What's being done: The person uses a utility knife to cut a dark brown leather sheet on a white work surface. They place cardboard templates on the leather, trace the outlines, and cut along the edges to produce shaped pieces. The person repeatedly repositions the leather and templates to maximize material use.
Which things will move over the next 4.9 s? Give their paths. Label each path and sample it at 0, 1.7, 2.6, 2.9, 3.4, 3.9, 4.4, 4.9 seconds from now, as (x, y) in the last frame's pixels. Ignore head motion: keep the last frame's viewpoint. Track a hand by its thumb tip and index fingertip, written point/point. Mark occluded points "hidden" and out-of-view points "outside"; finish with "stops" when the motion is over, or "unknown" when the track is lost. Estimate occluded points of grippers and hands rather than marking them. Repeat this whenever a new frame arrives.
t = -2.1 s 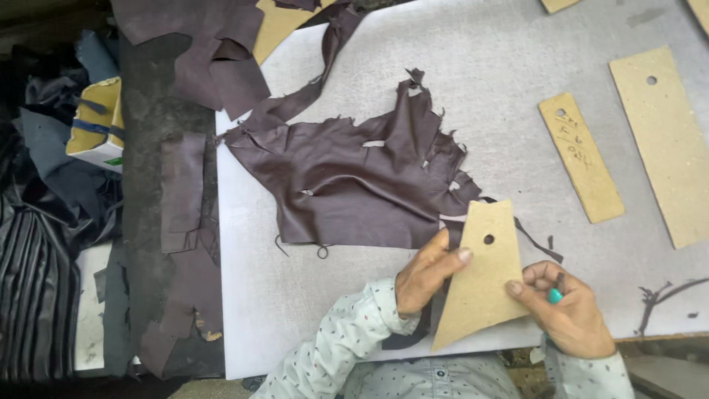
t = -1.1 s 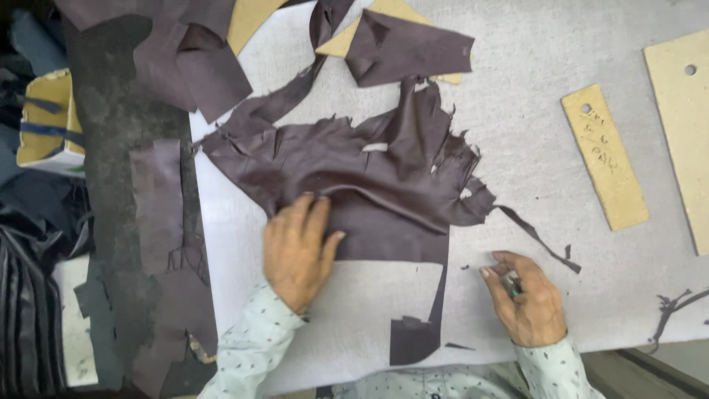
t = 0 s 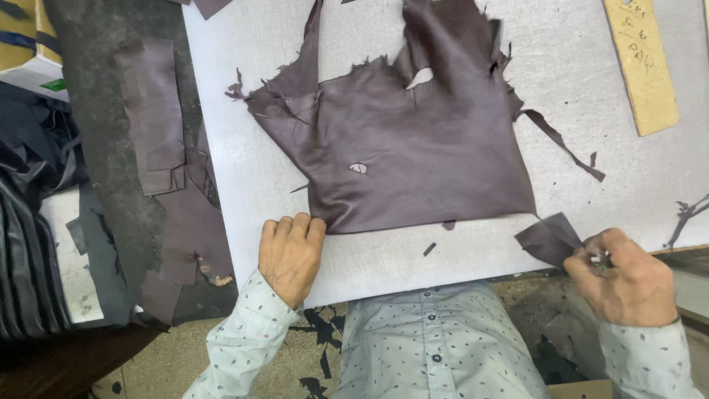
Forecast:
large ragged brown leather sheet: (410, 150) (523, 53) (431, 143) (421, 142) (449, 147) (445, 111) stops
wide rectangular cardboard template: outside outside outside outside outside outside (545, 130) (491, 175)
teal utility knife: (598, 259) hidden (597, 253) (665, 242) (648, 240) (631, 237) (616, 235) (617, 236)
left hand: (310, 240)/(315, 229) (335, 96)/(298, 1) (558, 244)/(533, 149) (595, 224)/(579, 131) (422, 216)/(376, 166) (345, 229)/(320, 211) (278, 257)/(274, 254) (331, 148)/(321, 125)

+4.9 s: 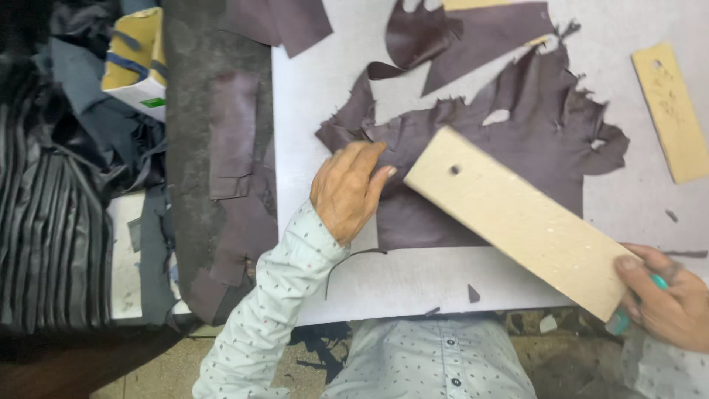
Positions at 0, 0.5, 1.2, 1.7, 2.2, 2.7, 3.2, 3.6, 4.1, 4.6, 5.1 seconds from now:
wide rectangular cardboard template: (518, 222) (490, 220) (482, 216) (478, 221) (476, 222) (472, 224) (482, 223) stops
teal utility knife: (642, 297) (592, 202) (600, 287) (585, 301) (685, 287) (436, 199) (470, 209) (657, 211) (576, 212) (598, 296) (611, 270)
left hand: (381, 175)/(375, 155) (390, 252)/(385, 236) (383, 251)/(375, 234) (388, 253)/(381, 242) (423, 266)/(410, 244) (498, 324)/(474, 247) (497, 329)/(471, 255) (496, 328)/(480, 244) (481, 260)/(520, 228) (476, 261)/(527, 231) (469, 264)/(531, 233)
right hand: (627, 263)/(617, 260) (562, 203)/(562, 195) (596, 279)/(583, 251) (582, 294)/(582, 246) (669, 286)/(688, 271) (455, 210)/(442, 195) (422, 219)/(405, 197) (620, 211)/(597, 194) (582, 223)/(586, 207) (610, 305)/(606, 285) (557, 279)/(544, 258)

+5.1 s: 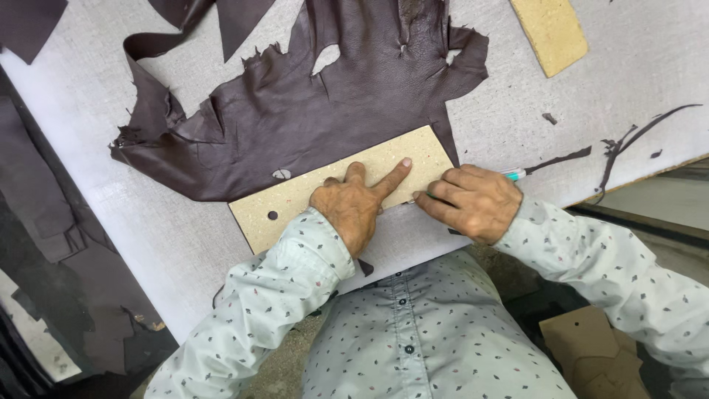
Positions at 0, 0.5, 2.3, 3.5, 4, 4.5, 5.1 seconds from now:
wide rectangular cardboard template: (343, 188) (343, 188) (343, 188) (616, 49) outside (557, 293) hidden
teal utility knife: (487, 181) (618, 139) hidden (614, 33) outside (508, 318) (579, 309)
rectangular brown leather strip: (28, 24) (28, 24) outside (370, 140) (421, 111) stops
rectangular brown leather strip: hidden hidden (311, 194) (311, 194) (311, 194) (311, 194) (332, 173)
left hand: (355, 225)/(407, 166) (355, 224)/(398, 162) (56, 34)/(54, 48) (423, 222)/(377, 147) (422, 190)/(384, 118) (386, 157)/(366, 85) (376, 179)/(355, 103)
right hand: (442, 209)/(422, 193) (545, 154)/(532, 142) unknown

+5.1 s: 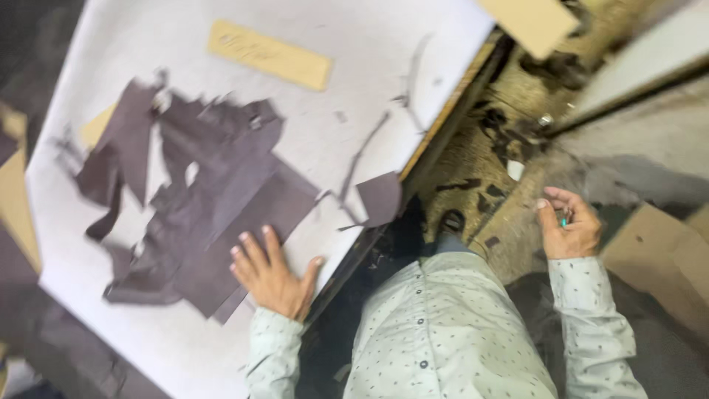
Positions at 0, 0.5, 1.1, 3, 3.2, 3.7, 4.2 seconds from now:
large ragged brown leather sheet: (205, 194) (205, 194) (205, 194) (205, 194) (205, 194) (205, 194) (182, 236)
teal utility knife: (564, 219) (321, 192) (323, 194) (321, 184) (332, 187) (297, 196) hidden
rectangular brown leather strip: (246, 233) (237, 280) (227, 291) outside outside outside hidden
rectangular brown leather strip: (247, 296) (250, 278) (235, 287) outside outside outside hidden
left hand: (318, 262)/(264, 233) (323, 306)/(259, 304) (256, 331)/(239, 343) outside unknown
right hand: (540, 203)/(546, 191) (314, 205)/(312, 180) (310, 212)/(316, 195) (307, 205)/(313, 201) (315, 205)/(320, 200) (282, 217)/(289, 213) (285, 155)/(285, 125)

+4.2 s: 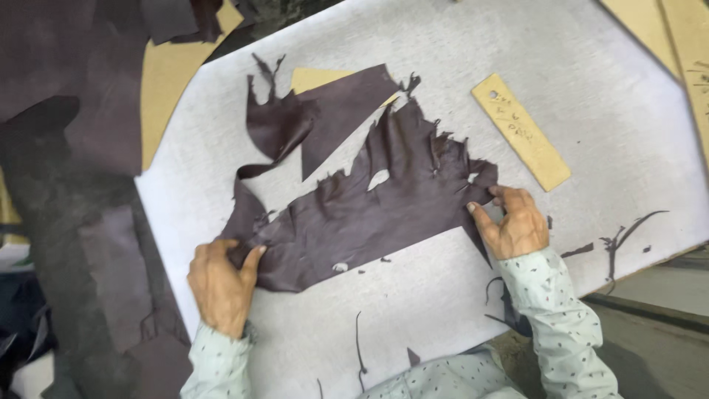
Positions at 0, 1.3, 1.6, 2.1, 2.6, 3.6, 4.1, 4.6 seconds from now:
large ragged brown leather sheet: (377, 216) (400, 265) (397, 279) (407, 273) stops
tapered cardboard template: (316, 80) (316, 80) (316, 80) (316, 80) (316, 80) (304, 137) (343, 129) hidden
tapered brown leather piece: (338, 109) (338, 109) (338, 109) (338, 109) (338, 109) (349, 128) hidden hidden
teal utility knife: hidden (553, 265) (573, 295) (472, 304) hidden hidden (611, 157) (649, 308)
left hand: (262, 255)/(230, 248) (477, 325)/(422, 258) (543, 327)/(491, 257) (378, 328)/(324, 287) (345, 262)/(314, 236) (298, 104)/(293, 103) (321, 139)/(297, 121) unknown
right hand: (473, 208)/(497, 187) (533, 248)/(544, 250) (538, 268)/(547, 263) (461, 313)/(462, 264) (476, 318)/(482, 283) unknown

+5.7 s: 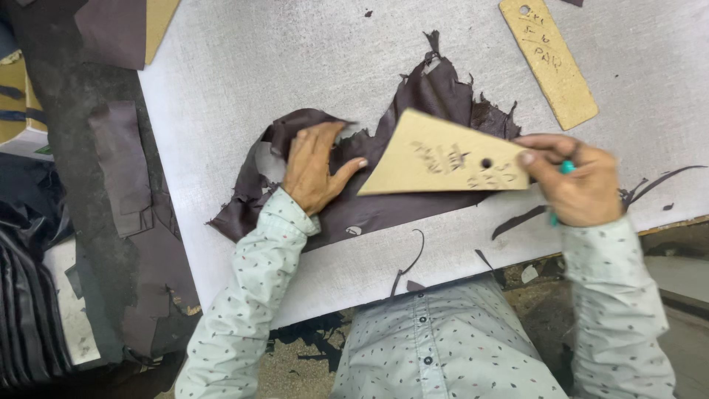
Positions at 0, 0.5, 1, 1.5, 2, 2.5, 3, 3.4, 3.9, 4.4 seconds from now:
tapered cardboard template: (443, 157) (449, 192) (424, 144) (414, 221) (411, 210) (405, 206) (468, 182) (435, 200) (397, 189) (392, 196)
teal utility knife: (563, 183) (558, 186) (516, 235) (486, 258) (480, 251) (501, 234) (508, 231) (505, 242) (500, 226) (492, 225)
left hand: (360, 158)/(340, 123) (364, 226)/(357, 209) (402, 255)/(384, 228) (350, 235)/(358, 218) (350, 219)/(341, 189) (351, 216)/(345, 186) (394, 248)/(376, 214) (388, 253)/(379, 220) (337, 220)/(333, 194) (332, 231)/(329, 214)
right hand: (523, 158)/(519, 148) (518, 182)/(516, 172) (485, 206)/(485, 191) (452, 249)/(449, 232) (449, 248)/(448, 238) (461, 222)/(470, 196) (486, 199)/(489, 192) (481, 210)/(488, 204) (464, 212)/(474, 205) (454, 218)/(465, 209)

